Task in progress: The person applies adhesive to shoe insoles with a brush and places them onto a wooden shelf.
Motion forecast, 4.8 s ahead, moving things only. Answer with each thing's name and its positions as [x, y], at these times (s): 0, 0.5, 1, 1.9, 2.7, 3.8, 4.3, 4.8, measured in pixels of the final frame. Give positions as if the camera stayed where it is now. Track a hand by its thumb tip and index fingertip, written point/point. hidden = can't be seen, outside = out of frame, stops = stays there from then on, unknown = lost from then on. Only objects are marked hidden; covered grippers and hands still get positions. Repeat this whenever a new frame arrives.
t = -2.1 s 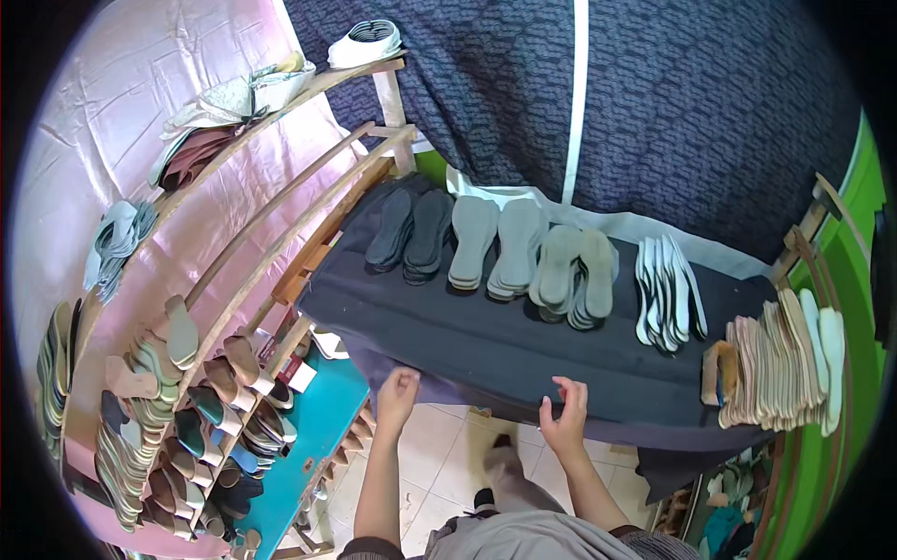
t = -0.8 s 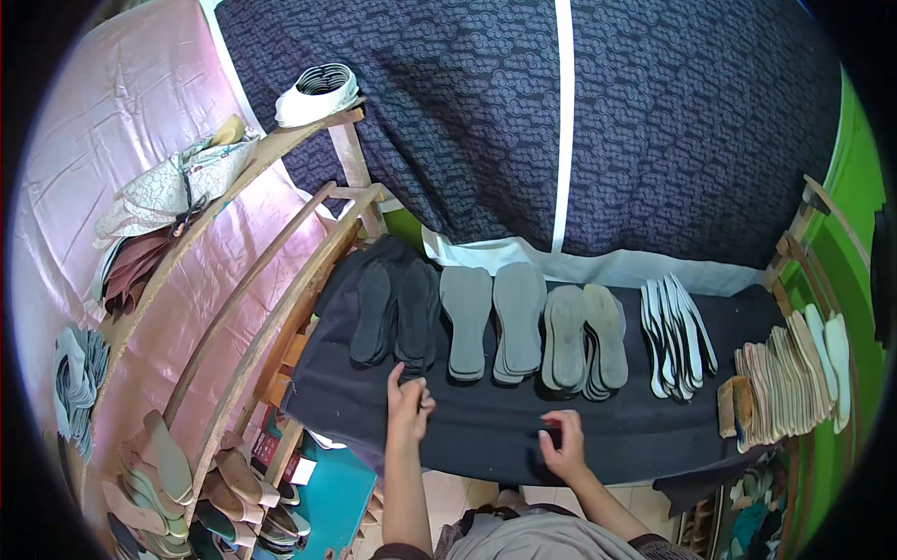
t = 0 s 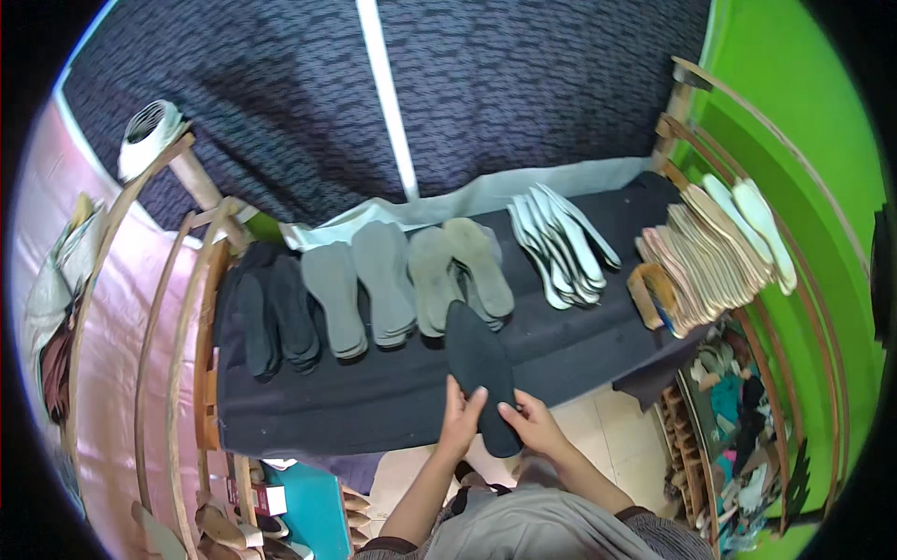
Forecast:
black shoe insole: [482, 375] [560, 339] [569, 337] stops
blue-handled glue brush: [660, 305] [660, 305] [666, 306] [608, 312] [602, 286] [604, 323] [604, 298] [599, 264]
left hand: [482, 391]/[462, 363] [540, 333]/[574, 324] [544, 335]/[586, 329] stops
right hand: [500, 406]/[493, 397] [662, 344]/[685, 319] [670, 321]/[668, 307] [619, 329]/[616, 320] [617, 306]/[610, 295] [618, 338]/[612, 331] [618, 308]/[610, 301] [603, 272]/[605, 262]

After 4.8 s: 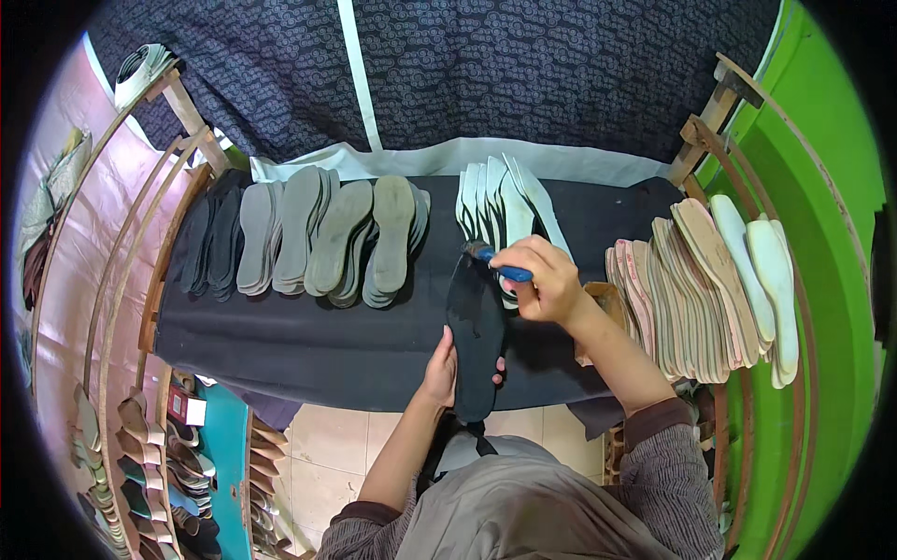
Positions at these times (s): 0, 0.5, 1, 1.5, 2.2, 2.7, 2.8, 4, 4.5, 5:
blue-handled glue brush: [499, 263] [502, 268] [511, 305] [512, 316] [492, 393] [490, 379] [490, 396] [482, 331] [486, 362] [493, 361]
right hand: [507, 276]/[501, 262] [513, 276]/[507, 267] [526, 319]/[518, 309] [525, 334]/[516, 322] [495, 424]/[490, 408] [497, 408]/[489, 392] [497, 420]/[489, 404] [490, 354]/[482, 341] [494, 399]/[485, 384] [505, 378]/[492, 369]

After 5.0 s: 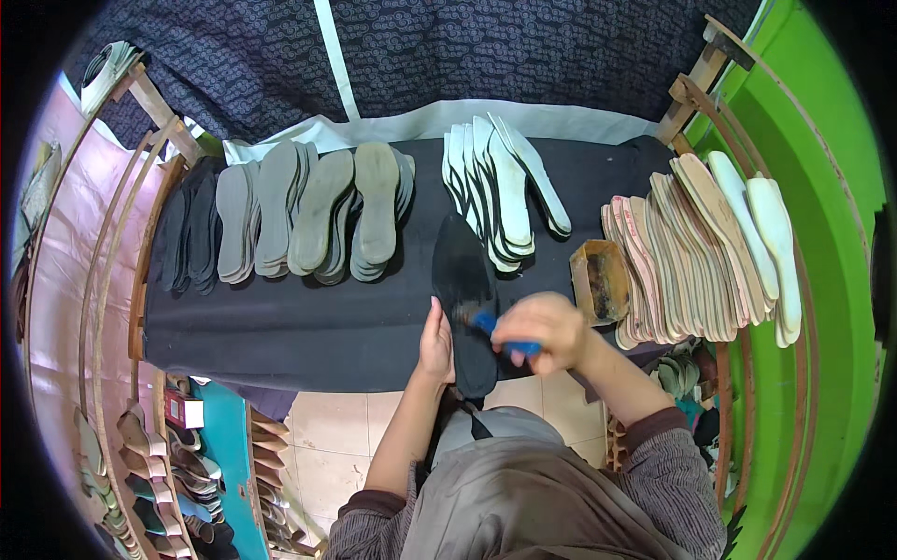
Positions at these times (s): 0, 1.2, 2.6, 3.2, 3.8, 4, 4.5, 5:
black shoe insole: [465, 302] [462, 303] [450, 298] [442, 298] [446, 299] [444, 301] [442, 297] [439, 289]
blue-handled glue brush: [498, 329] [537, 288] [506, 354] [504, 349] [476, 321] [476, 364] [471, 321] [489, 363]
left hand: [432, 297]/[476, 289] [427, 300]/[483, 299] [418, 301]/[475, 290] [410, 298]/[454, 282] [404, 300]/[451, 284] [408, 301]/[454, 288] [412, 300]/[460, 287] [408, 296]/[463, 284]
right hand: [511, 346]/[498, 338] [560, 296]/[552, 285] [518, 370]/[510, 360] [510, 367]/[508, 352] [483, 344]/[479, 327] [486, 388]/[476, 377] [474, 348]/[477, 326] [494, 377]/[485, 364]

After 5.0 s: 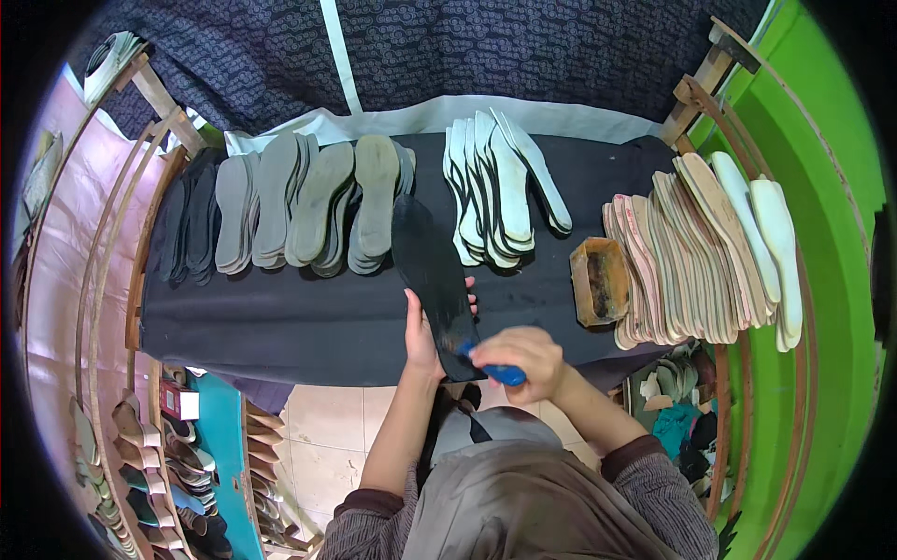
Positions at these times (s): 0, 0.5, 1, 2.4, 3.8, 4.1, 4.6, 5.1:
blue-handled glue brush: [484, 360] [485, 355] [486, 353] [567, 337] [483, 365] [489, 339] [494, 337] [500, 348]
left hand: [404, 291]/[460, 280] [405, 288]/[456, 274] [407, 289]/[459, 276] [397, 292]/[449, 273] [405, 296]/[453, 286] [402, 298]/[451, 286] [404, 300]/[448, 282] [401, 297]/[439, 278]
right hand: [489, 374]/[480, 361] [492, 370]/[484, 359] [494, 377]/[486, 361] [575, 355]/[572, 342] [490, 377]/[483, 363] [492, 362]/[488, 350] [501, 356]/[496, 343] [511, 360]/[504, 346]

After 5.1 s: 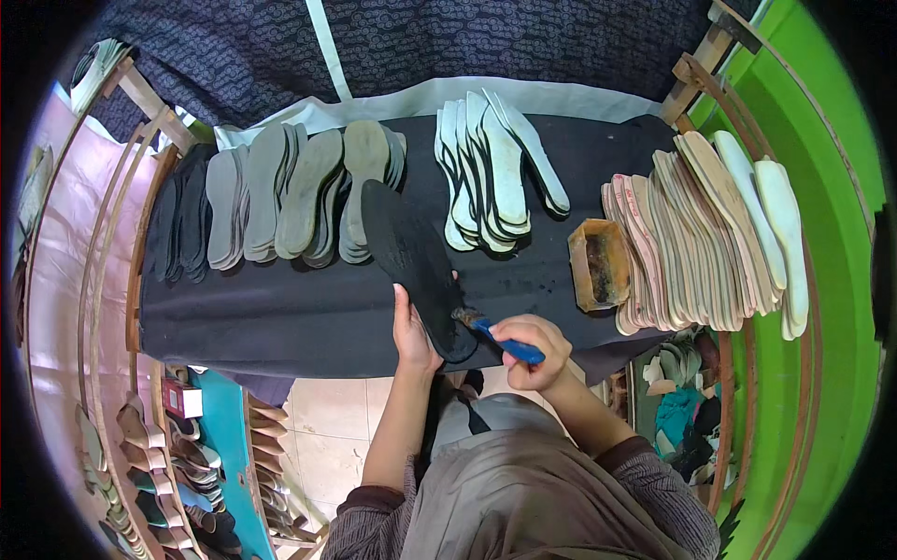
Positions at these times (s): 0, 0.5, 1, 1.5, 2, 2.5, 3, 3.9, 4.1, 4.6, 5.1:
black shoe insole: [418, 269] [419, 271] [417, 256] [404, 243] [401, 243] [398, 250] stops
blue-handled glue brush: [496, 335] [493, 361] [499, 336] [483, 317] [481, 354] [483, 343] [475, 343] [496, 325] [488, 347] [474, 349] [468, 355]
left hand: [395, 284]/[433, 262] [394, 284]/[438, 264] [390, 264]/[439, 250] [377, 251]/[422, 235] [373, 254]/[416, 236] [370, 260]/[413, 239] [368, 261]/[409, 240] [370, 262]/[412, 243] [373, 263]/[414, 244] [376, 262]/[420, 244] [379, 267]/[407, 243]
right hand: [509, 347]/[501, 333] [494, 375]/[491, 361] [499, 348]/[497, 336] [488, 339]/[485, 325] [486, 374]/[478, 358] [484, 364]/[481, 347] [480, 360]/[477, 347] [503, 339]/[498, 325] [497, 353]/[493, 341] [477, 361]/[469, 350] [476, 364]/[470, 352]

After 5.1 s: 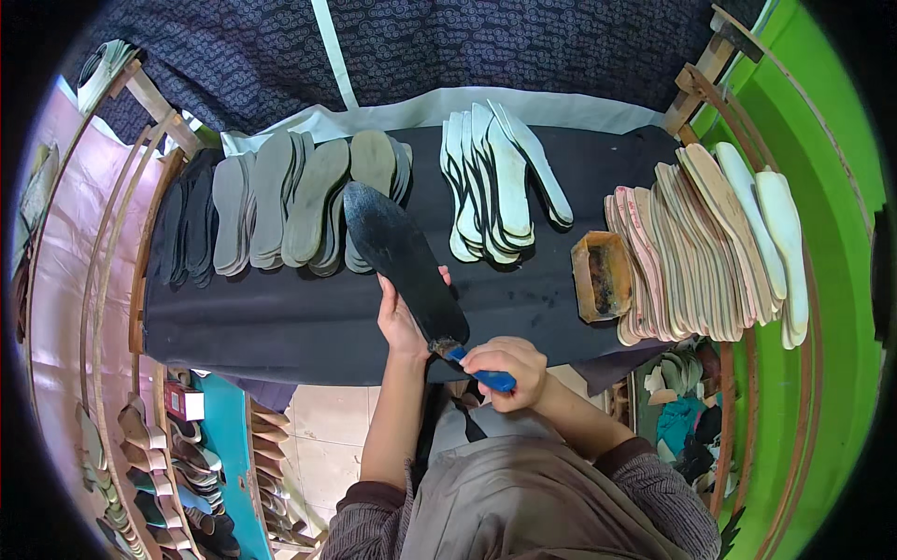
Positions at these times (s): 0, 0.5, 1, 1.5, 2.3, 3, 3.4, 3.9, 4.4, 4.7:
black shoe insole: [405, 265] [409, 261] [417, 270] [446, 276] [598, 447] [695, 540] [717, 525] [718, 515] [725, 522] [725, 522]
blue-handled glue brush: [472, 364] [498, 353] [640, 295] [615, 310] [622, 329] hidden hidden hidden hidden hidden
left hand: [384, 277]/[412, 253] [382, 274]/[417, 245] [385, 275]/[421, 249] [410, 266]/[449, 255] [564, 427]/[598, 430] [690, 517]/[688, 515] [718, 504]/[718, 498] [713, 495]/[710, 494] [698, 498]/[698, 494] [636, 487]/[639, 482]
right hand: [479, 373]/[473, 362] [499, 361]/[496, 350] [636, 307]/[635, 290] [601, 328]/[618, 294] [495, 492]/[553, 477] [639, 556]/outside [682, 538]/[700, 545] [687, 530]/[702, 539] [677, 541]/[692, 540] [638, 540]/[656, 536]

